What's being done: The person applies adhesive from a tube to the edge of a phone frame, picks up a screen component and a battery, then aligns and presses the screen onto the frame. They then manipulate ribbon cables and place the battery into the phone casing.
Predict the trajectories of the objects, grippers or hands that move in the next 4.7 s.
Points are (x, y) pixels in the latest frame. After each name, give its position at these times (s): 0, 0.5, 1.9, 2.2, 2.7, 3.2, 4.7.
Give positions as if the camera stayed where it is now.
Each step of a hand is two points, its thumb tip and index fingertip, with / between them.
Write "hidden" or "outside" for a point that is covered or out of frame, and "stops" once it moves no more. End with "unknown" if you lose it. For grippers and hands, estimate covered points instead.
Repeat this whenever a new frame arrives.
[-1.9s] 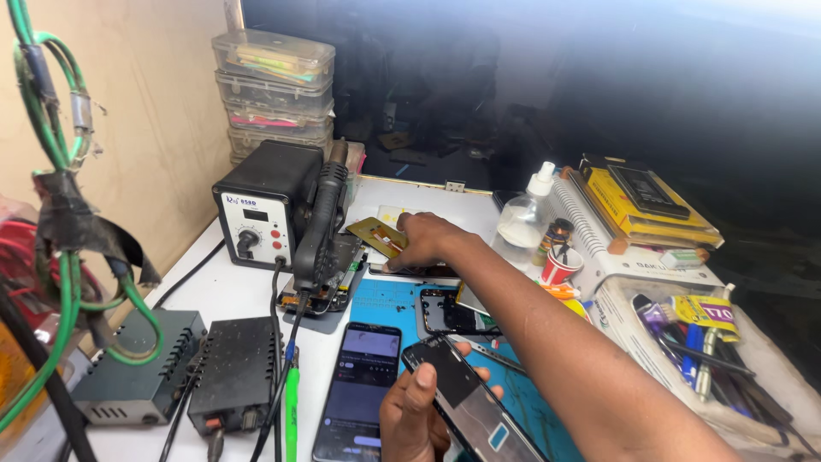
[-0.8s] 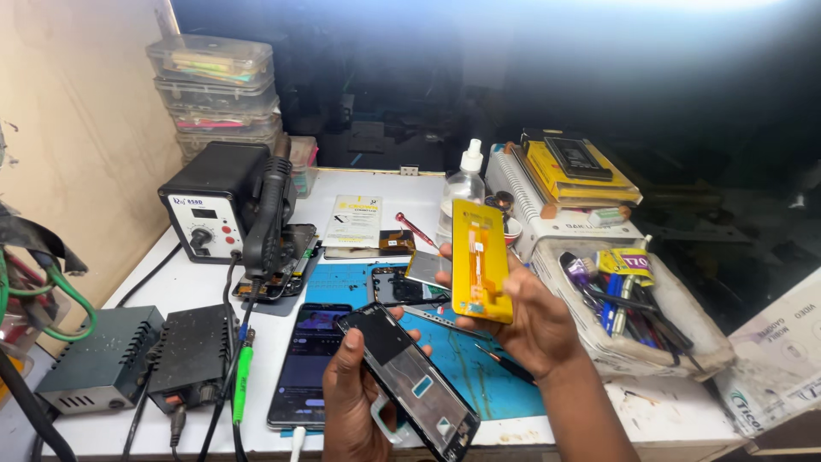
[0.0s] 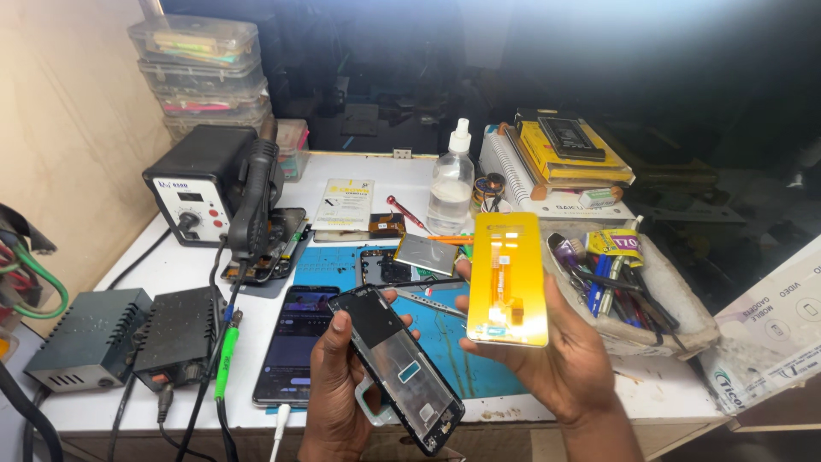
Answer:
black phone frame with circuit board: (396, 368) (407, 370) (430, 387) stops
replacement phone screen with yellow backing: (508, 278) (542, 305) (484, 360) (475, 360) (470, 368) (462, 369) (440, 382)
left hand: (338, 311)/(387, 300) (363, 313)/(397, 300) (409, 343)/(417, 327) (409, 344)/(417, 328) (408, 340)/(413, 335) (410, 339)/(413, 335) (411, 343)/(411, 348)
right hand: (555, 274)/(499, 244) (540, 340)/(554, 269) (481, 401)/(484, 317) (472, 399)/(479, 318) (467, 407)/(469, 327) (465, 414)/(461, 331) (448, 425)/(442, 347)

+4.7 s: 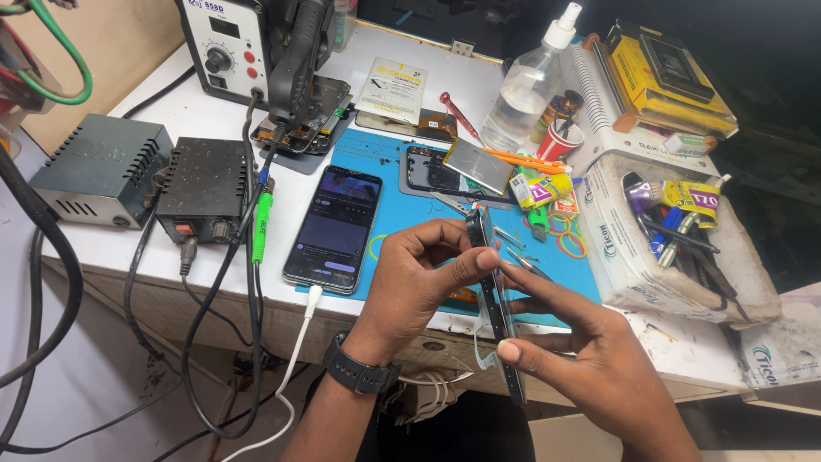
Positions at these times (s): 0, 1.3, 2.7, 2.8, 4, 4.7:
black phone frame with circuit board: (495, 308) (496, 311) (491, 314) (490, 314) (513, 309) (521, 341)
replacement phone screen with yellow backing: (503, 305) (504, 308) (500, 311) (499, 311) (517, 307) (526, 338)
left hand: (485, 257)/(477, 263) (489, 263)/(483, 261) (489, 268)/(483, 260) (490, 268)/(483, 259) (427, 215)/(512, 231) (442, 235)/(529, 245)
right hand: (504, 350)/(505, 270) (502, 355)/(502, 280) (495, 362)/(492, 280) (495, 360)/(493, 280) (549, 422)/(584, 312) outside/(609, 368)

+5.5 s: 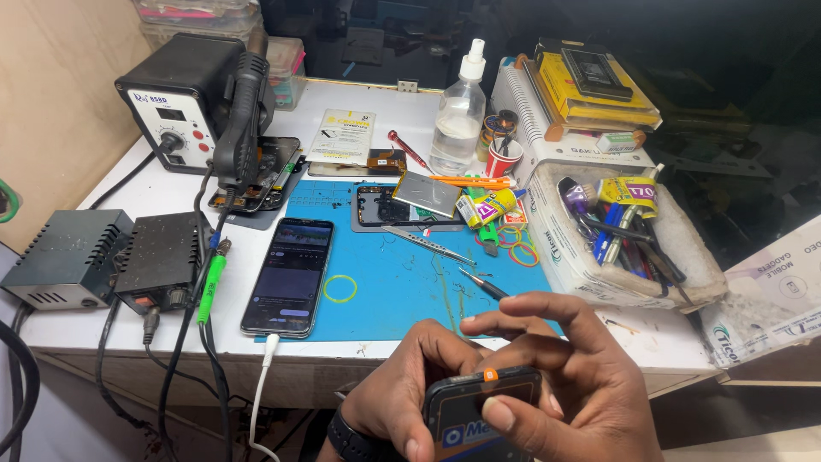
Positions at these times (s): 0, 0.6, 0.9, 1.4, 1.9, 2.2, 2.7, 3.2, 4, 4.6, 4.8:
black phone frame with circuit board: (488, 430) (489, 430) (489, 428) (461, 358) (467, 362) (470, 359) (464, 356) (564, 304) (489, 333) (440, 386) (421, 394)
replacement phone screen with yellow backing: (488, 432) (489, 434) (489, 432) (464, 356) (471, 359) (475, 356) (472, 353) hidden hidden (448, 382) (435, 392)
left hand: (415, 448)/(459, 414) (416, 452)/(477, 417) (424, 442)/(489, 413) (371, 264)/(472, 265) (377, 269)/(475, 266) (366, 282)/(478, 264) (381, 277)/(460, 259) (459, 289)/(470, 301) (405, 328)/(444, 276) (396, 346)/(402, 331) (385, 354)/(386, 333)
right hand: (493, 409)/(507, 302) (502, 407)/(526, 321) (501, 398)/(526, 314) (511, 459)/(509, 409) (514, 447)/(515, 409) (528, 456)/(535, 418) (537, 433)/(521, 387) (599, 355)/(610, 335) (548, 384)/(529, 366) (502, 441)/(495, 413) (509, 444)/(501, 422)

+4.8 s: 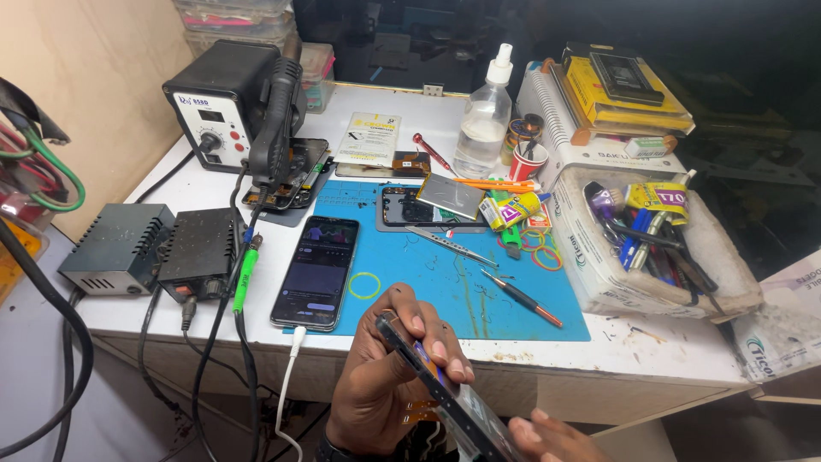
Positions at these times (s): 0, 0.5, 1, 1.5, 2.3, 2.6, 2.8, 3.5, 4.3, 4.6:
black phone frame with circuit board: (443, 394) (434, 404) (437, 407) (453, 415) (441, 430) (445, 427) (449, 428) (467, 446) (522, 451) (486, 423)
replacement phone screen with yellow backing: (457, 393) (451, 401) (452, 405) (461, 414) (456, 422) (460, 420) (464, 423) (478, 440) (529, 450) (492, 417)
left hand: (411, 349)/(412, 330) (392, 362)/(403, 333) (412, 354)/(412, 335) (433, 381)/(434, 362) (399, 357)/(395, 335) (405, 352)/(397, 336) (419, 358)/(404, 342) (436, 372)/(430, 368) (476, 453)/(523, 448) (459, 396)/(454, 378)
right hand: (530, 451)/(522, 428) outside/(523, 439) outside/(514, 461) outside/(580, 451) (580, 432)/(514, 415) (582, 439)/(529, 410) (576, 431)/(524, 406) (565, 426)/(517, 400) outside/(532, 380) (622, 333)/(631, 319)

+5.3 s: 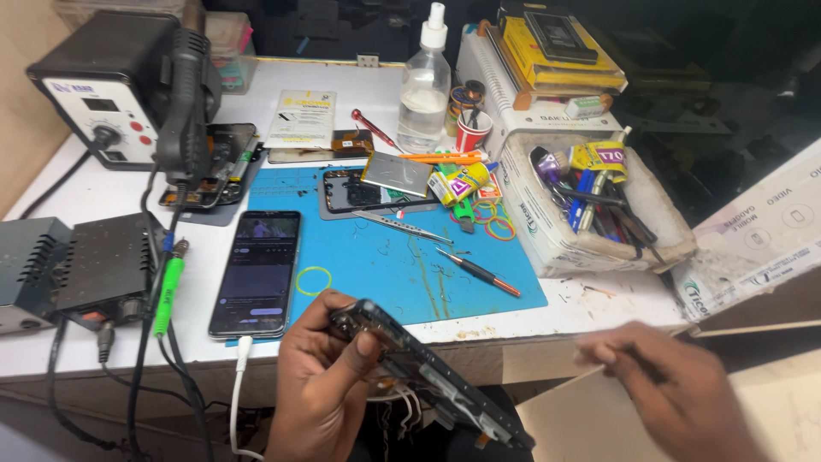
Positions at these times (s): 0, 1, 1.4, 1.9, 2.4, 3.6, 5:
black phone frame with circuit board: (434, 377) (436, 378) (432, 374) (432, 379) (436, 380) (444, 380) (389, 166)
left hand: (371, 333)/(365, 323) (428, 329)/(422, 324) (422, 334)/(416, 332) (405, 355)/(411, 320) (420, 369)/(409, 321) (420, 362)/(411, 300) (384, 135)/(366, 93)
right hand: (612, 360)/(596, 348) (464, 412)/(465, 357) (455, 393)/(447, 388) (446, 393)/(442, 389) (448, 394)/(445, 387) (469, 385)/(464, 376) (402, 164)/(401, 166)

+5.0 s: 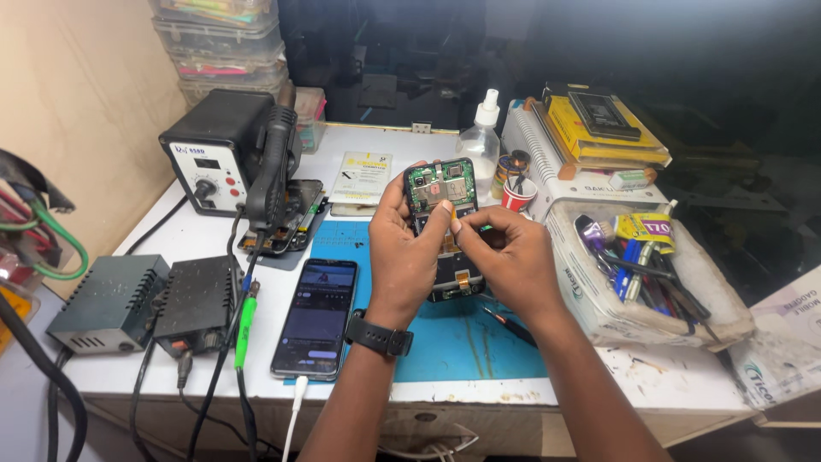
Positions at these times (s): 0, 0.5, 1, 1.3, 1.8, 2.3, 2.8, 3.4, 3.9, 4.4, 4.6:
black phone frame with circuit board: (446, 230) (448, 230) (449, 242) (447, 244) (446, 247) (446, 248) (444, 249) (440, 245) (423, 226) (441, 210) (480, 228)
left hand: (445, 203)/(430, 167) (448, 205)/(428, 167) (449, 218)/(437, 183) (448, 220)/(434, 184) (444, 216)/(433, 186) (449, 225)/(430, 188) (444, 224)/(434, 192) (437, 219)/(429, 190) (396, 210)/(381, 206) (412, 212)/(397, 201) (453, 238)/(446, 211)
right hand: (457, 228)/(456, 229) (459, 230)/(455, 229) (459, 242)/(456, 240) (456, 241)/(455, 241) (457, 241)/(457, 244) (455, 242)/(455, 247) (464, 238)/(476, 212) (461, 238)/(460, 200) (457, 255)/(477, 205) (482, 225)/(480, 217) (519, 209)/(507, 205)

